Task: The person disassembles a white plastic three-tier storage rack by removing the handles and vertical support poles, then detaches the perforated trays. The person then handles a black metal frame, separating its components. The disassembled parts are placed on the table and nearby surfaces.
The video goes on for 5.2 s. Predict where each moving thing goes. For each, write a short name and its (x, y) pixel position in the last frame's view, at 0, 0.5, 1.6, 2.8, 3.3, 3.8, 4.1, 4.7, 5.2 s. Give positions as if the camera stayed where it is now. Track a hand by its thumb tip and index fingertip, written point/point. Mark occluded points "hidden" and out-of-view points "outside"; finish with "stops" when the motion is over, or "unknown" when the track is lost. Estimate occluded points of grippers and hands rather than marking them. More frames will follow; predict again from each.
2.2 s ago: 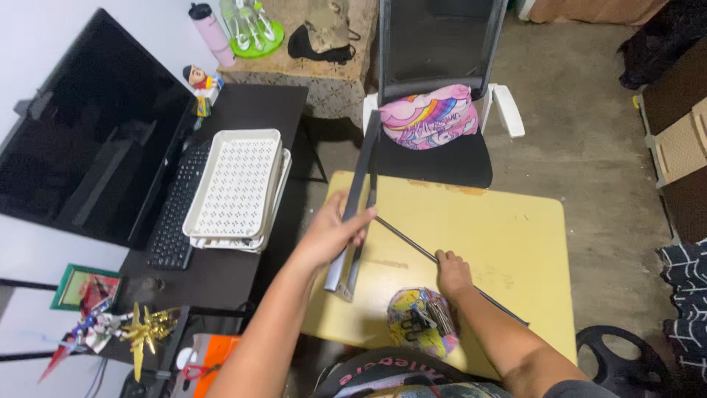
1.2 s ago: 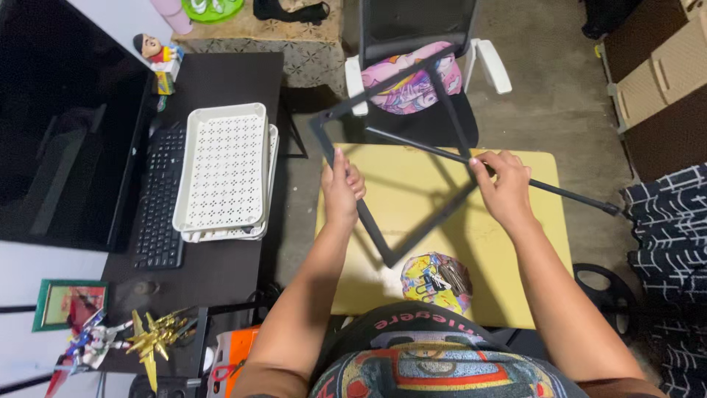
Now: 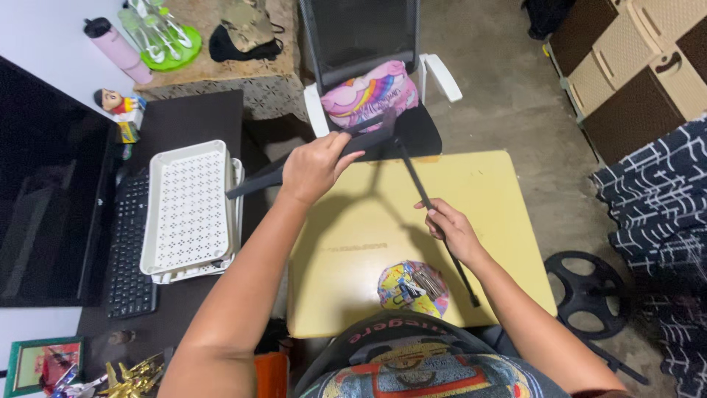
black rectangular metal frame: (326, 155) (339, 161) (352, 125) (285, 72) (310, 92) (322, 98) (304, 110) (329, 186) (335, 195)
thin black metal rod: (437, 221) (438, 231) (424, 177) (404, 198) (401, 193) (406, 197) (405, 194) (410, 151) (438, 192)
left hand: (361, 155)/(345, 142) (372, 186)/(359, 168) (377, 204)/(357, 192) (385, 142)/(402, 118) (397, 156)/(409, 123) (397, 154)/(415, 136) (390, 141)/(410, 128) (375, 116)/(402, 109) (392, 154)/(398, 160)
right hand: (431, 213)/(418, 211) (434, 222)/(419, 223) (418, 131)/(414, 146) (408, 177)/(390, 171) (404, 179)/(393, 169) (407, 178)/(396, 171) (408, 180)/(398, 167) (409, 141)/(409, 125) (406, 153)/(407, 154)

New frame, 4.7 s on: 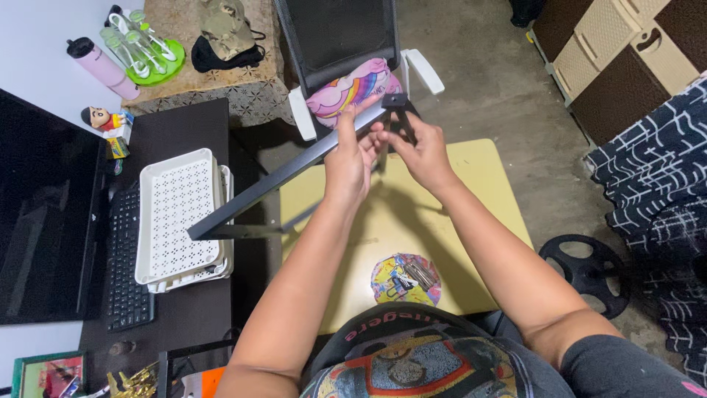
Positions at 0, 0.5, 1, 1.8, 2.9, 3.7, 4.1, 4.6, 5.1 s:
black rectangular metal frame: (309, 182) (319, 191) (354, 190) (329, 172) (308, 200) (312, 228) (312, 229) (312, 232) (336, 237)
thin black metal rod: (387, 144) (418, 183) (428, 165) (424, 171) (458, 171) (474, 191) (489, 184) (484, 168) (460, 137)
left hand: (349, 110)/(376, 102) (368, 147)/(376, 153) (345, 173)/(340, 174) (328, 114)/(337, 109) (306, 176)/(300, 186) (334, 159)/(316, 135) (340, 151)/(323, 134) (336, 152)/(340, 127) (352, 148)/(350, 152)
right hand: (384, 133)/(385, 118) (385, 146)/(387, 147) (408, 137)/(409, 134) (405, 133)/(395, 146) (376, 137)/(374, 128) (369, 158)/(369, 150) (367, 154)/(367, 147) (369, 153)/(365, 146) (370, 149)/(366, 142)

